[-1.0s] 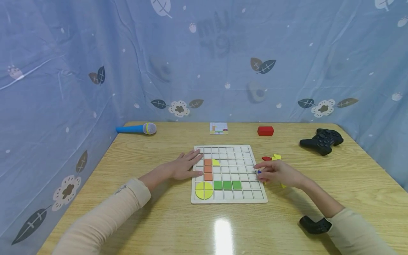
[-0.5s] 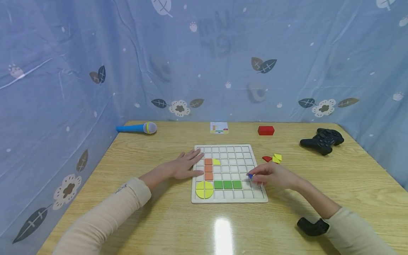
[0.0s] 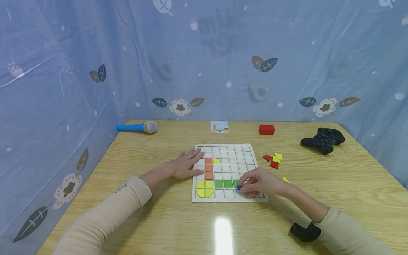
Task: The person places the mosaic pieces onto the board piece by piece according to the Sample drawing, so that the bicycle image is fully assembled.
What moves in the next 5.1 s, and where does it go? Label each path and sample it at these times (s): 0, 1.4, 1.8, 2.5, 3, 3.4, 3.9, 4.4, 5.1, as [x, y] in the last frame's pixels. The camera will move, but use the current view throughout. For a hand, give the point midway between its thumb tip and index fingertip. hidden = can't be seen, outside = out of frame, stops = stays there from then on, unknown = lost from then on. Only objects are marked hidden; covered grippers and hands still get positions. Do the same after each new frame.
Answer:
blue semicircle mosaic piece: [239, 187] [229, 194] stops
right hand: [242, 191] [229, 193] [229, 190] [232, 188] [254, 177] [272, 162] [279, 153] [271, 153] [265, 155]

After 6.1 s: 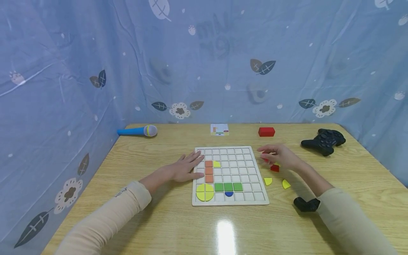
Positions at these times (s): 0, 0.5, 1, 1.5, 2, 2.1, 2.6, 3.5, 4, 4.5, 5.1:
red quarter-circle mosaic piece: [265, 159] [258, 156] [251, 167] [246, 176] stops
right hand: [262, 155] [258, 160] [252, 167] [248, 175] [248, 167] [249, 164] [247, 165] [245, 162] [241, 167] [253, 152] [270, 145]

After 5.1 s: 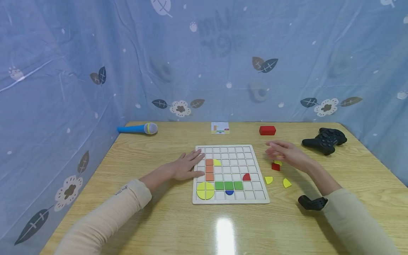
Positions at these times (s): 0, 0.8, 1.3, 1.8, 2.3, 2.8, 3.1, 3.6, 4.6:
red square mosaic piece: [275, 166] [275, 166] [275, 166] [274, 169] [274, 168] [276, 167] [279, 162] [271, 167] [254, 176]
right hand: [271, 144] [277, 149] [273, 154] [273, 165] [273, 167] [275, 166] [278, 165] [272, 167] [257, 175]

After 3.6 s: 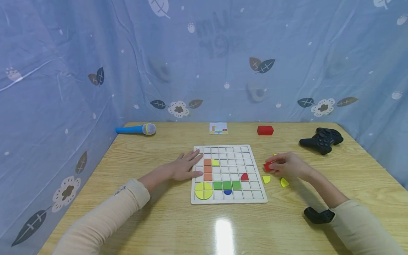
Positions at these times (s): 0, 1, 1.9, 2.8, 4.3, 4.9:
red square mosaic piece: [268, 166] [252, 175] stops
yellow quarter-circle mosaic piece: [284, 183] [284, 183] [284, 183] [284, 183] [288, 180] [271, 181]
right hand: [270, 166] [255, 174] [256, 171] [275, 167] [287, 182] [275, 181]

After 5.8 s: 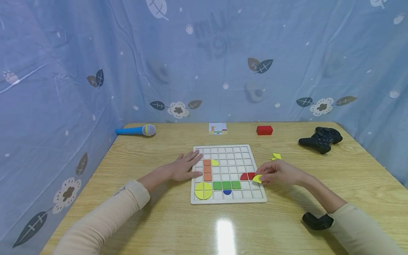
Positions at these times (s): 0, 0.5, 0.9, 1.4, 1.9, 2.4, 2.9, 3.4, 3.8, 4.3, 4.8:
yellow quarter-circle mosaic piece: [258, 179] [249, 182] [246, 185] stops
right hand: [261, 179] [252, 182] [249, 184] [247, 180] [243, 179] [247, 172] [264, 160] [268, 167] [269, 178] stops

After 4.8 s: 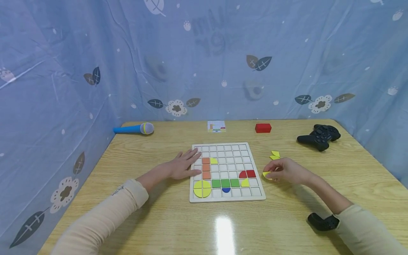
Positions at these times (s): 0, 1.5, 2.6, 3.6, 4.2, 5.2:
yellow quarter-circle mosaic piece: [266, 174] [246, 191] stops
right hand: [268, 176] [249, 191] [254, 183] [289, 151] [282, 151] [269, 159]

